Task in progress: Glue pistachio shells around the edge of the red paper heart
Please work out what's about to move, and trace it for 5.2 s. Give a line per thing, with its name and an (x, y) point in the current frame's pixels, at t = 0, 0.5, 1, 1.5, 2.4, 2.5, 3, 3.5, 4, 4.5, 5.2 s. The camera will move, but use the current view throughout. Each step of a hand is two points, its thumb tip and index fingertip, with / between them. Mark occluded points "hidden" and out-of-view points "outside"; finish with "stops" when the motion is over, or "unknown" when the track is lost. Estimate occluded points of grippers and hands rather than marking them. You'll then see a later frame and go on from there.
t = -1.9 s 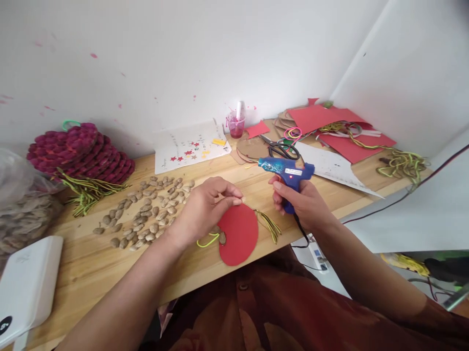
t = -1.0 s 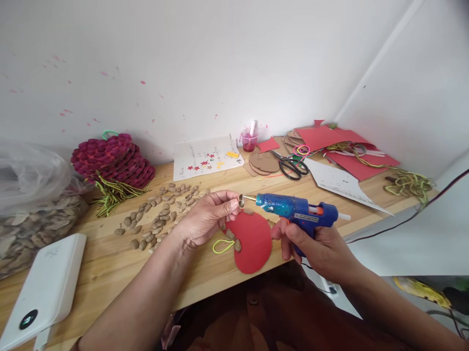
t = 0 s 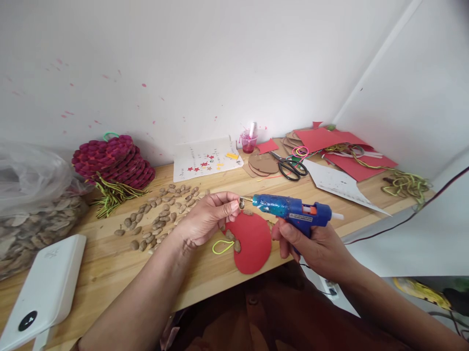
blue hot glue gun: (296, 212) (296, 211) (296, 211) (295, 211) (293, 218) (293, 219) (291, 220) (293, 219) (291, 216) (300, 195) (293, 195)
left hand: (243, 205)/(240, 203) (242, 205)/(240, 204) (242, 205)/(240, 204) (241, 205)/(239, 204) (238, 198)/(234, 204) (237, 199)/(233, 204) (238, 199)/(233, 204) (238, 199)/(233, 204) (238, 198)/(234, 204) (247, 206)/(243, 204) (254, 223)/(264, 226)
right hand: (277, 224)/(275, 235) (278, 223)/(276, 234) (278, 222)/(276, 234) (277, 223)/(276, 234) (276, 230)/(278, 241) (276, 230)/(277, 240) (274, 232)/(276, 240) (275, 231)/(277, 241) (275, 230)/(277, 240) (285, 204)/(285, 210) (280, 204)/(281, 207)

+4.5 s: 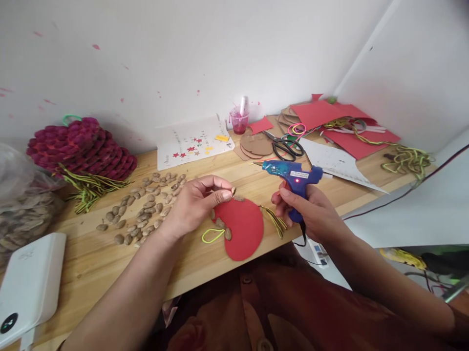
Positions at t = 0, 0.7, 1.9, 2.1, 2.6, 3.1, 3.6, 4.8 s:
blue hot glue gun: (295, 177) (288, 179) (285, 179) (285, 179) (285, 178) (284, 179) (284, 179) (290, 178)
pistachio shell: (233, 191) hidden hidden hidden hidden (254, 203) hidden hidden
left hand: (236, 193)/(232, 191) (245, 210)/(257, 212) (244, 204)/(250, 210) (243, 205)/(249, 210) (243, 205)/(248, 210) (235, 206)/(250, 202) (239, 218)/(256, 202) (240, 218)/(254, 205)

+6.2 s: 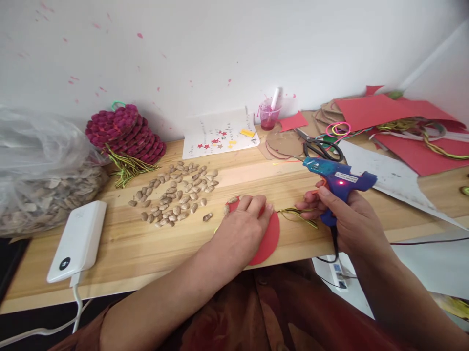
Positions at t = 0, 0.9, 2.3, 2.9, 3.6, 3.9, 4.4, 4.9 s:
blue hot glue gun: (340, 180) (334, 181) (336, 193) (327, 192) (313, 173) (315, 179) (323, 180) (314, 177)
red paper heart with tassel: (257, 230) (253, 222) (259, 213) (251, 213) (250, 211) (250, 213) (247, 209) (247, 209)
pistachio shell: hidden (270, 207) (274, 232) (256, 233) (256, 232) (248, 236) (232, 222) (232, 222)
left hand: (259, 221)/(270, 206) (278, 258)/(279, 235) (226, 216)/(235, 211) (223, 223)/(237, 215) (231, 239)/(243, 247) (226, 234)/(239, 243) unknown
right hand: (316, 186)/(317, 185) (311, 187)/(311, 187) (313, 198)/(313, 199) (303, 198)/(305, 199) (294, 179)/(298, 180) (293, 186)/(296, 186) (299, 187)/(307, 184) (291, 184)/(300, 182)

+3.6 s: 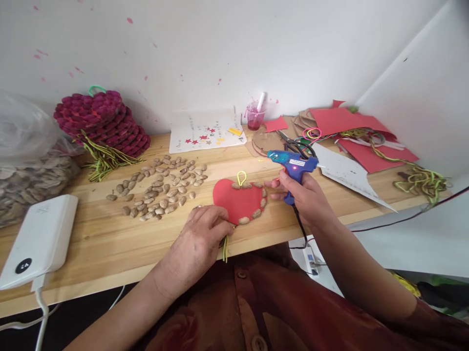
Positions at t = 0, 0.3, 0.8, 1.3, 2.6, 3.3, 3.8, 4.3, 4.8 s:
blue hot glue gun: (293, 167) (294, 172) (301, 172) (294, 170) (303, 174) (298, 176) stops
pistachio shell: (244, 220) (237, 224) (222, 213) stops
right hand: (278, 171)/(280, 174) (277, 177)/(279, 179) (282, 178)/(288, 178) (275, 176)/(282, 175) (284, 182)/(289, 182) (279, 183)/(284, 185) stops

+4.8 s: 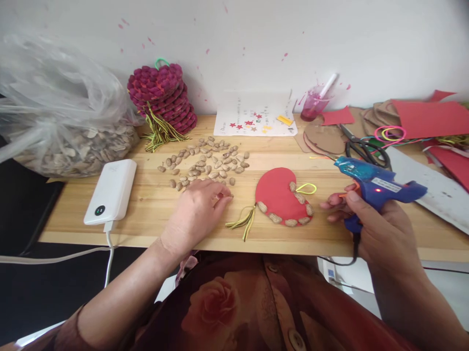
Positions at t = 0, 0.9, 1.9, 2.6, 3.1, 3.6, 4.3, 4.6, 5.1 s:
blue hot glue gun: (377, 186) (360, 194) (359, 193) (360, 199) (356, 205) (344, 212) (344, 230) (364, 238) (357, 262)
red paper heart with tassel: (278, 195) (275, 197) (279, 205) (278, 210) stops
pistachio shell: (234, 197) (234, 197) hidden hidden hidden hidden hidden (241, 204) (241, 230)
left hand: (226, 196)/(228, 197) (219, 190)/(223, 193) (233, 186)/(241, 183) (226, 192)/(225, 198) (229, 192)/(228, 199) (226, 190)/(228, 196) (232, 189)/(233, 192) (245, 206)/(236, 207) (243, 233)/(236, 225)
right hand: (343, 190)/(344, 191) (330, 203)/(331, 204) (331, 203)/(331, 204) (333, 209)/(330, 209) (329, 215)/(324, 217) (322, 225)/(314, 234) (320, 245)/(309, 251) (343, 258)/(312, 272) (337, 291)/(306, 294)

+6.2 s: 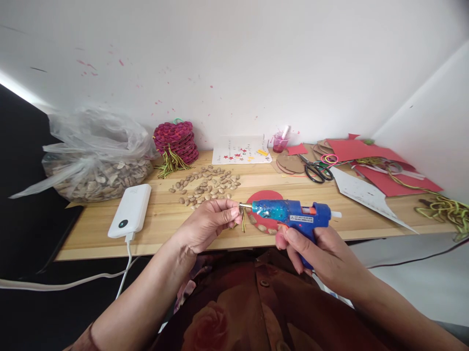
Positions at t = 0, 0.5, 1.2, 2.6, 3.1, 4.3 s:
blue hot glue gun: (297, 215) (297, 213) (295, 213) (296, 221) (296, 221) (299, 185)
pistachio shell: (240, 209) (241, 208) (241, 209) (237, 202) (237, 202) (255, 196)
left hand: (243, 212)/(238, 216) (241, 211)/(237, 216) (242, 213)/(238, 216) (239, 206)/(234, 212) (239, 206)/(235, 212) (254, 198)/(252, 201)
right hand: (284, 226)/(282, 249) (282, 226)/(282, 248) (282, 224)/(282, 246) (283, 232)/(284, 253) (283, 232)/(284, 250) (293, 187)/(285, 193)

